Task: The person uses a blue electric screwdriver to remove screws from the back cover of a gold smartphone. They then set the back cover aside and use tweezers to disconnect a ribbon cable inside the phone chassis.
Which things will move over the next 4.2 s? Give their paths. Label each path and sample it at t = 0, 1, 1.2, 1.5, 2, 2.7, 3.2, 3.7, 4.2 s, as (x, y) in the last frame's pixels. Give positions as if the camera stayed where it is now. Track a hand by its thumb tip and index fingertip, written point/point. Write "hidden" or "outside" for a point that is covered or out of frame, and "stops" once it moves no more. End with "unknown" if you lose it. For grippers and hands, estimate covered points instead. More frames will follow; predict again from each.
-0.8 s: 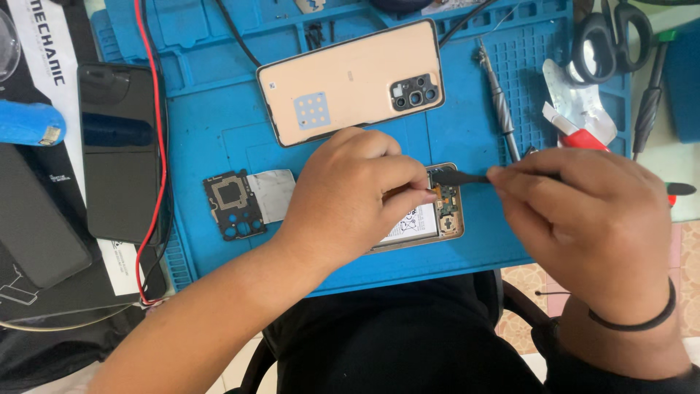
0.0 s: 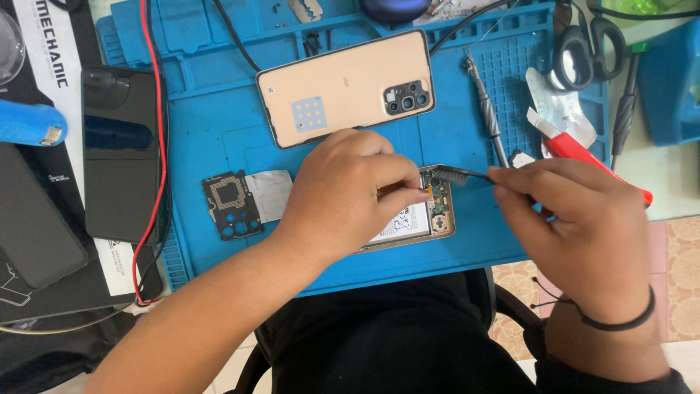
small black cleaning brush: (472, 175) (452, 206) (453, 196) (451, 199) (455, 199) (489, 159) (484, 173) (485, 166) (494, 162)
left hand: (423, 197)/(409, 190) (415, 195)/(404, 192) (419, 194)/(405, 190) (419, 195)/(404, 188) (417, 190)/(408, 185) (423, 187)/(409, 181) (427, 180)/(415, 177) stops
right hand: (499, 193)/(499, 174) (475, 216)/(484, 211) (475, 212)/(483, 206) (474, 211)/(482, 201) (477, 209)/(485, 199) (495, 179)/(506, 163) (498, 193)/(501, 174) (502, 186)/(502, 168) (500, 183)/(503, 165)

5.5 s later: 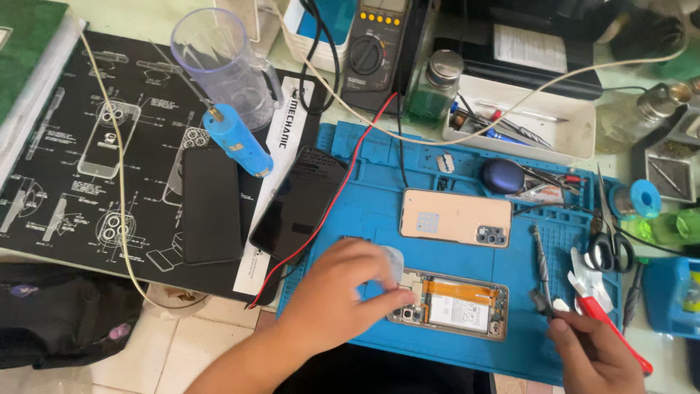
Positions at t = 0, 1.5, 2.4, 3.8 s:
small black cleaning brush: (550, 313) (498, 311) (465, 275) (444, 262)
black motherboard cover with grey foil flap: (370, 251) (366, 266) (358, 241) (358, 241)
left hand: (407, 304)/(382, 288) (369, 321)/(350, 271) (361, 281)/(367, 273) (397, 345)/(380, 280)
right hand: (555, 326)/(558, 317) (503, 317)/(512, 307) (480, 275)/(481, 267) (435, 327)/(420, 322)

